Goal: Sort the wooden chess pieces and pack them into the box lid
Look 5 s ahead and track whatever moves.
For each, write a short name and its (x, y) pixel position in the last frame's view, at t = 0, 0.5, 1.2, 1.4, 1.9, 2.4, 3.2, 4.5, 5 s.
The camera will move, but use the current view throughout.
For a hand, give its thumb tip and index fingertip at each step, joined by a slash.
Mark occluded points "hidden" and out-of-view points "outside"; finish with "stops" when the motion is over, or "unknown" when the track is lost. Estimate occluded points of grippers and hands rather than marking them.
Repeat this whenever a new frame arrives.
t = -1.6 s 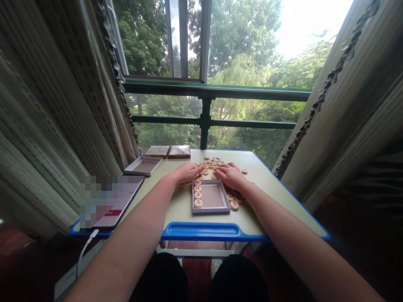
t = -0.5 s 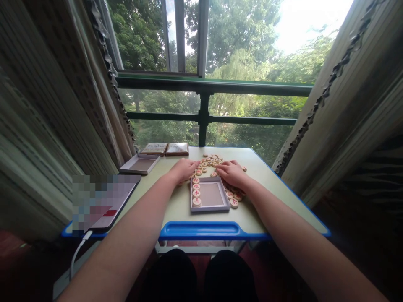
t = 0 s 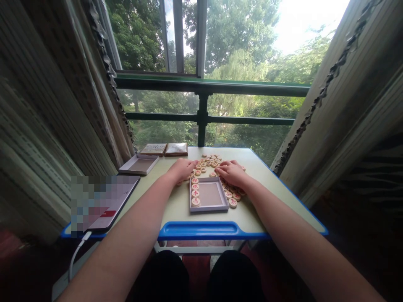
round wooden chess piece with red character: hidden hidden hidden hidden (217, 167) (208, 173) (203, 185) stops
left hand: (198, 160)/(195, 168) (197, 160)/(195, 169) (198, 161)/(194, 169) (197, 161)/(195, 169) (198, 161)/(196, 170) (197, 161)/(194, 169) (198, 162)/(194, 171) (199, 163)/(195, 172) (200, 170)/(199, 171)
right hand: (216, 167)/(215, 171) (216, 169)/(213, 167) (217, 167)/(215, 167) (216, 169)/(214, 170) (215, 168)/(215, 167) (209, 174)/(208, 171) (205, 187)/(204, 185) (205, 183)/(203, 180) (214, 178)/(213, 179)

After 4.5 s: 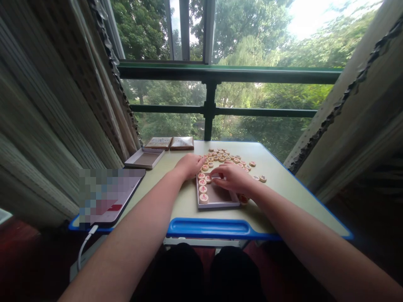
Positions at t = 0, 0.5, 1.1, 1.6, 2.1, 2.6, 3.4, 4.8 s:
left hand: (207, 158)/(202, 167) (207, 166)/(206, 167) (209, 162)/(206, 168) (202, 158)/(201, 157) (196, 160)/(202, 156) (196, 163)/(205, 158) (197, 163)/(206, 161) (200, 164)/(205, 165)
right hand: (213, 179)/(210, 176) (223, 174)/(221, 175) (235, 164)/(228, 164) (238, 165)/(232, 162) (227, 166)/(222, 165) (225, 166)/(222, 162) (218, 182)/(218, 180) (228, 165)/(229, 164)

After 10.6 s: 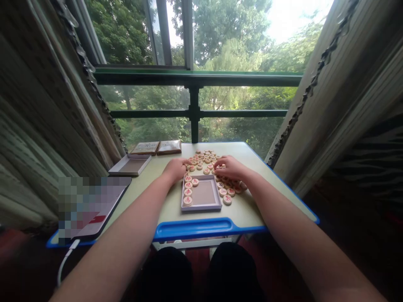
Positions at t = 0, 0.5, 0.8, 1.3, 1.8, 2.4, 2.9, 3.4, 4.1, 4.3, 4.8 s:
round wooden chess piece with red character: hidden hidden (190, 159) (202, 161) (203, 162) (199, 168) (195, 179) stops
left hand: (183, 166)/(191, 164) (183, 163)/(187, 161) (188, 161)/(192, 160) (203, 161)/(203, 161) (205, 163)/(206, 163) (193, 153)/(194, 156) (186, 152)/(188, 155) (184, 153)/(186, 156) (189, 162)/(191, 163) stops
right hand: (215, 170)/(214, 168) (214, 163)/(214, 164) (215, 162)/(216, 159) (202, 167)/(202, 161) (204, 163)/(204, 163) (200, 172)/(200, 166) (196, 183)/(195, 177) (196, 184)/(194, 176) (209, 158)/(206, 158) (207, 150)/(204, 151) (200, 155)/(203, 155)

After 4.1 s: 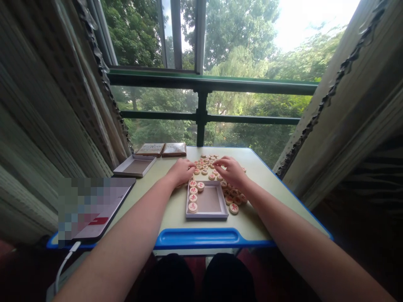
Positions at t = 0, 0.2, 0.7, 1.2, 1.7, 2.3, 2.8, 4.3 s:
round wooden chess piece with red character: hidden hidden hidden (207, 156) (216, 172) (211, 198) (209, 197) (204, 201)
left hand: (194, 166)/(197, 167) (192, 165)/(197, 165) (193, 165)/(196, 167) (192, 166)/(196, 168) (192, 167)/(197, 168) (195, 170)/(199, 176) (196, 174)/(199, 180) (195, 174)/(196, 180)
right hand: (216, 163)/(213, 163) (213, 155)/(210, 155) (206, 159)/(209, 160) (206, 156)/(209, 157) (214, 175)/(218, 176) (212, 195)/(211, 193) (211, 199)/(210, 195) (207, 203)/(208, 200)

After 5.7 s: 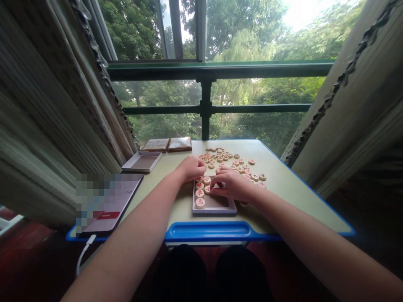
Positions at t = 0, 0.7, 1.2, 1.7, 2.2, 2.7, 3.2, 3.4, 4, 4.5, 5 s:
round wooden chess piece with red character: hidden hidden hidden hidden hidden (230, 166) (213, 184) (209, 189) stops
left hand: (202, 170)/(202, 177) (203, 172)/(203, 177) (202, 170)/(201, 176) (203, 169)/(201, 174) (202, 168)/(200, 173) (196, 166)/(202, 164) (200, 166)/(204, 168) stops
right hand: (209, 193)/(212, 191) (226, 168)/(225, 169) (227, 172)/(228, 171) (223, 173)/(222, 170) (226, 171)/(227, 170) (228, 167)/(229, 166) (213, 188)/(212, 183) (210, 193)/(212, 191) (210, 192)/(212, 190) (213, 193)/(215, 194) (218, 191)/(219, 192)

